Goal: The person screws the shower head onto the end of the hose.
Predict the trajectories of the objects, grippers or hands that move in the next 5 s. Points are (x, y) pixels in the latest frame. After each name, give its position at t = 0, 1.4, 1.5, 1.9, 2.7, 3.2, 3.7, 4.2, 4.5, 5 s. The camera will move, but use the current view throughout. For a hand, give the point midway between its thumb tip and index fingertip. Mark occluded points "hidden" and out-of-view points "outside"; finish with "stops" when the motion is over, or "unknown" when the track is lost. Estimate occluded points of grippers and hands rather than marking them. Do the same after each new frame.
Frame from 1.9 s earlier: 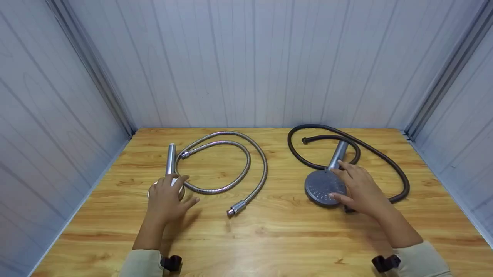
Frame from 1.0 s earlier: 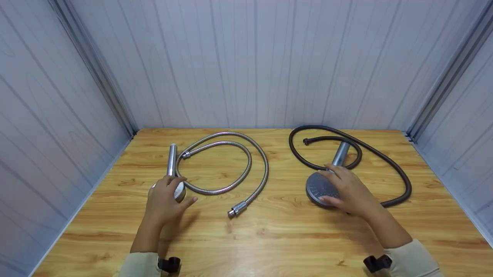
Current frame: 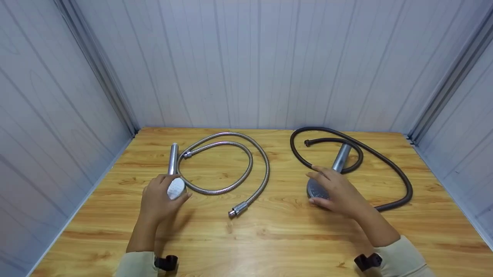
left hand: (182, 184) (177, 182) (177, 182) (175, 181) (173, 178) (172, 176) (172, 174) (173, 174) (172, 171) (174, 169)
right hand: (305, 186) (291, 190) (290, 190) (287, 190) (280, 190) (273, 191) (267, 194) (263, 198) (262, 199) (259, 199)

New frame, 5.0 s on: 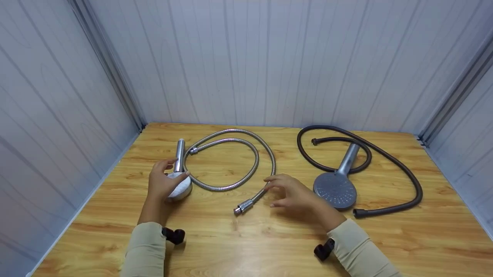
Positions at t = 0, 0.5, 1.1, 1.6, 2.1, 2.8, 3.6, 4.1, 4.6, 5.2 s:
chrome shower head with white face: (179, 170) (179, 170) (179, 170) (180, 173) (180, 176) (181, 178) (182, 180) stops
left hand: (180, 165) (180, 166) (181, 169) (182, 174) (182, 179) stops
right hand: (265, 197) (262, 197) (259, 199) (258, 199) (257, 199) (257, 199) (255, 197) (250, 199) (244, 202) (242, 204)

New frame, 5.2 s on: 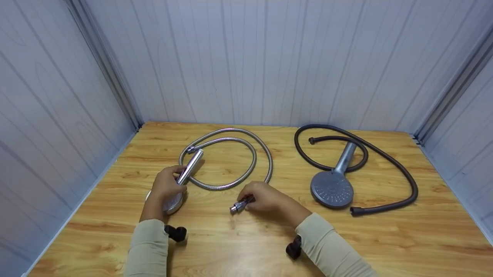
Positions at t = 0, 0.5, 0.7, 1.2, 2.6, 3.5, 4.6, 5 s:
chrome shower head with white face: (180, 182) (179, 185) (179, 185) (181, 185) (184, 188) (188, 187) (197, 187) (199, 186)
left hand: (183, 176) (184, 179) (184, 179) (186, 179) (190, 182) (194, 182) (205, 183) (207, 184)
right hand: (240, 203) (234, 206) (233, 207) (235, 204) (242, 196) (250, 187) (253, 179) (254, 177)

